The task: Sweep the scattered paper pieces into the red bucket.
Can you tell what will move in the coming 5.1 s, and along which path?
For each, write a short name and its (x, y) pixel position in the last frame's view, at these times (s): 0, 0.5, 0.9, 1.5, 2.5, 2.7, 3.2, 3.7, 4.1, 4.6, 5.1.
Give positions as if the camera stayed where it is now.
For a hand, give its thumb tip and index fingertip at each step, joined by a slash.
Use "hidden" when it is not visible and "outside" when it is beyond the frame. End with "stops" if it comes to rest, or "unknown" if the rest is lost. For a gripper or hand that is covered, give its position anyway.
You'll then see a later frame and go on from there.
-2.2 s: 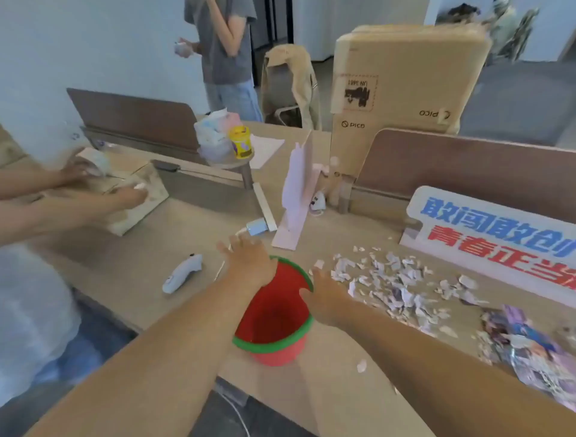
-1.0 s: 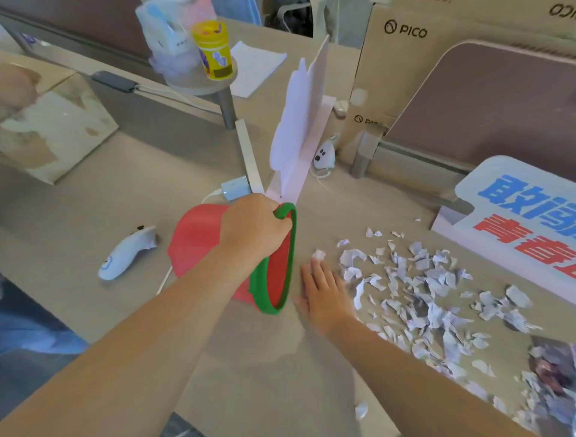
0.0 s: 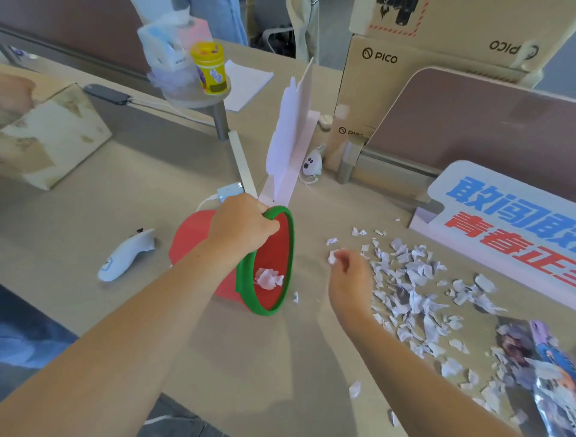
red bucket with green rim: (239, 261) (216, 267) (219, 270) (268, 278) (275, 258) (270, 260) (280, 270) (304, 270) (282, 260) (289, 256) (319, 256)
left hand: (268, 224)/(260, 232) (251, 229)/(243, 240) (255, 234)/(254, 242) (304, 240)/(296, 250) (298, 215)/(291, 229) (301, 219)/(292, 232) (312, 231)/(302, 246) (314, 208)/(307, 225) (311, 213)/(309, 228) (324, 215)/(318, 233) (355, 211)/(347, 224)
right hand: (341, 260)/(332, 252) (295, 297)/(301, 296) (338, 306)/(331, 307) (360, 281)/(357, 270) (319, 263)/(321, 249) (327, 273)/(331, 274) (331, 261)/(336, 282) (307, 250)/(301, 248) (344, 300)/(358, 291) (363, 302)/(391, 279) (389, 295)/(392, 287)

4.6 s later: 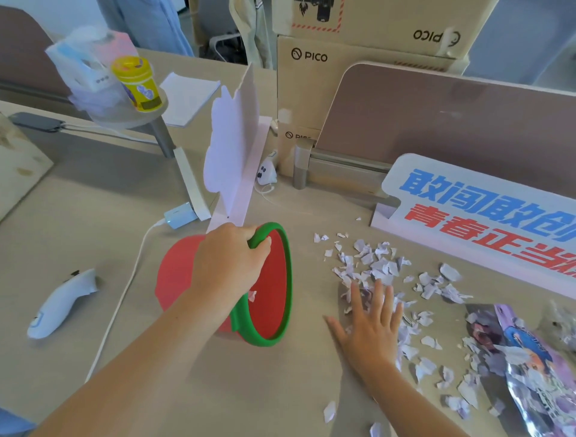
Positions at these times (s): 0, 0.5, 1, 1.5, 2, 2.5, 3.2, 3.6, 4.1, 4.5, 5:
red bucket with green rim: (232, 285) (268, 278) (271, 283) (282, 294) (238, 273) (238, 256) (242, 264) (243, 264) (255, 286) (287, 288) (287, 280)
pile of white paper scraps: (378, 293) (377, 287) (375, 290) (395, 280) (395, 280) (354, 263) (379, 305) (384, 322) (376, 341) (397, 351) (386, 342)
left hand: (268, 233)/(264, 253) (301, 223)/(296, 237) (301, 228)/(302, 232) (313, 237)/(317, 236) (280, 230)/(282, 242) (278, 210)/(265, 228) (284, 222)/(278, 239) (283, 223)/(274, 239) (305, 245)/(297, 259) (342, 252)/(331, 261) (347, 252)/(336, 247)
right hand: (330, 314)/(357, 284) (357, 301)/(360, 291) (362, 293)/(364, 296) (288, 288)/(286, 282) (341, 254)/(333, 251) (339, 216)/(343, 219) (353, 294)/(343, 281) (368, 246)/(365, 236) (369, 311)/(359, 294) (434, 275)/(439, 263) (363, 303)/(365, 277)

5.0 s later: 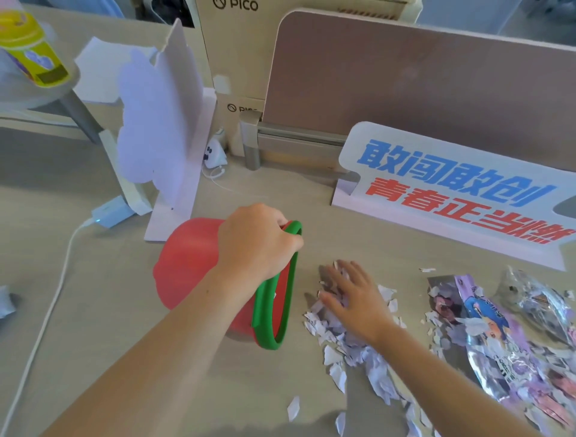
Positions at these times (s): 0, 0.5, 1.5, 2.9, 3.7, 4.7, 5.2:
red bucket with green rim: (230, 279) (230, 282) (217, 303) (225, 292) (222, 293) (208, 364) (174, 384)
pile of white paper scraps: (347, 329) (342, 332) (398, 346) (366, 320) (343, 343) (392, 386) (392, 386)
left hand: (297, 240)/(286, 234) (297, 243)/(288, 240) (249, 256)/(256, 252) (281, 251)/(265, 262) (281, 248)/(275, 261) (268, 313)/(277, 297) (239, 333)/(250, 321)
right hand: (321, 292)/(325, 261) (302, 323)/(302, 318) (314, 281)/(307, 270) (330, 298)/(359, 267) (330, 361)/(327, 331) (277, 333)/(274, 342) (297, 390)/(295, 361)

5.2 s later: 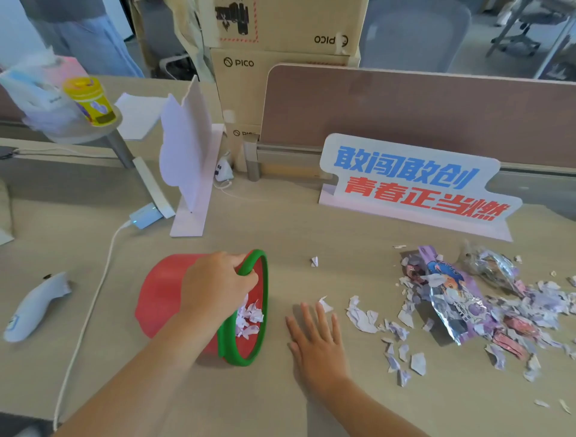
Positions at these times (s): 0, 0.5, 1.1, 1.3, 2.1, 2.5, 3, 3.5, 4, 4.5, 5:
red bucket with green rim: (207, 305) (221, 268) (259, 275) (263, 277) (262, 278) (262, 275) (253, 276) stops
pile of white paper scraps: (369, 324) (342, 293) (375, 316) (381, 326) (348, 319) (348, 312) (287, 299) (293, 287) stops
left hand: (250, 269)/(258, 265) (261, 233)/(258, 242) (307, 247)/(302, 253) (311, 249)/(310, 253) (308, 250)/(300, 254) (310, 248)/(305, 250) (302, 248)/(299, 246) (300, 246)/(295, 249) stops
right hand: (297, 336)/(295, 320) (311, 272)/(313, 269) (380, 317)/(386, 299) (385, 348)/(415, 321) (332, 309)/(333, 309) (341, 305)/(342, 301) (277, 276)/(270, 271) (390, 318)/(387, 315) (339, 302)/(332, 286) (325, 311)/(328, 307) (341, 323)/(336, 320)

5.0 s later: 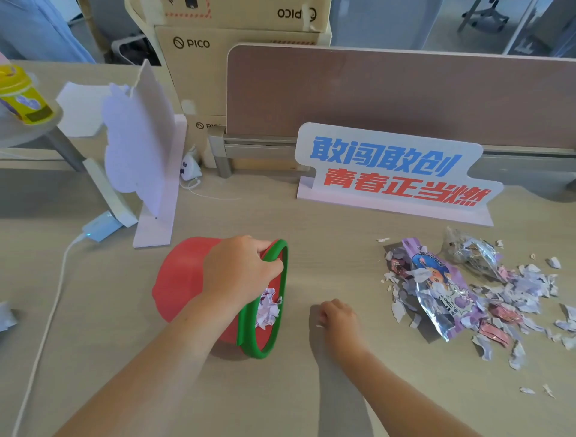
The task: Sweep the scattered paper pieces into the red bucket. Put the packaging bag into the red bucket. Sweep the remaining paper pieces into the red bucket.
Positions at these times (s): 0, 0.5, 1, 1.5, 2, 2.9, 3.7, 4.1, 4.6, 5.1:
red bucket with green rim: (223, 294) (220, 295) (218, 297) (249, 305) (336, 294) (380, 253) (360, 263) (323, 252) (329, 250) (329, 249)
purple foil packaging bag: (434, 287) (434, 287) (434, 287) (434, 287) (438, 289) (437, 251) (354, 263) (341, 256) stops
pile of white paper scraps: (267, 308) (261, 304) (260, 305) (281, 313) (365, 300) (403, 259) hidden hidden hidden hidden
white and pink paper scraps: (517, 302) (517, 302) (517, 302) (517, 302) (517, 302) (517, 302) (517, 302) (517, 302) (502, 301) (505, 296)
left hand: (273, 255)/(268, 257) (262, 255)/(253, 261) (260, 256)/(257, 258) (278, 259)/(276, 265) (350, 248)/(349, 256) (367, 208)/(377, 201) (335, 220)/(349, 214) (340, 220)/(332, 216) (348, 217)/(340, 222) (343, 217)/(333, 227)
right hand: (327, 328)/(321, 326) (314, 296)/(305, 291) (316, 328)/(322, 335) (290, 296)/(282, 292) (450, 334)/(449, 324) (446, 271)/(457, 243) (353, 258)/(345, 204) (409, 296)/(424, 265) (368, 281)/(388, 246) (374, 261)/(374, 263)

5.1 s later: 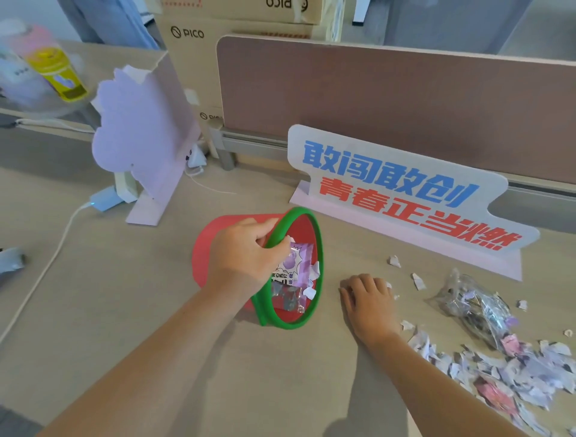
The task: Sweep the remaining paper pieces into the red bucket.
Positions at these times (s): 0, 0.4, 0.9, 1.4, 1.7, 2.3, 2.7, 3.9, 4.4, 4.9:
red bucket with green rim: (263, 268) (257, 271) (262, 278) (259, 278) (271, 281) (284, 275) (288, 271) (323, 274) (334, 274) (340, 262)
purple foil packaging bag: (292, 275) (280, 287) (268, 298) (256, 306) (282, 314) (303, 304) (313, 294) (349, 291) (366, 293) (370, 271)
white and pink paper scraps: (500, 374) (493, 383) (495, 399) (495, 399) (495, 399) (495, 399) (501, 387) (529, 379) stops
left hand: (288, 235)/(274, 244) (281, 237)/(280, 238) (285, 238)/(294, 226) (285, 239)/(290, 237) (299, 244)/(299, 251) (312, 236)/(315, 239) (316, 231)/(315, 236) (357, 229)/(351, 233) (362, 229)/(363, 232) (354, 214)/(348, 224)
right hand: (345, 288)/(348, 290) (346, 328)/(360, 351) (354, 229)/(333, 251) (300, 266)/(291, 259) (361, 325)/(348, 315) (376, 341)/(400, 326) (382, 342)/(414, 319) (333, 260)/(333, 248) (404, 342)/(397, 342) (424, 286)/(422, 273)

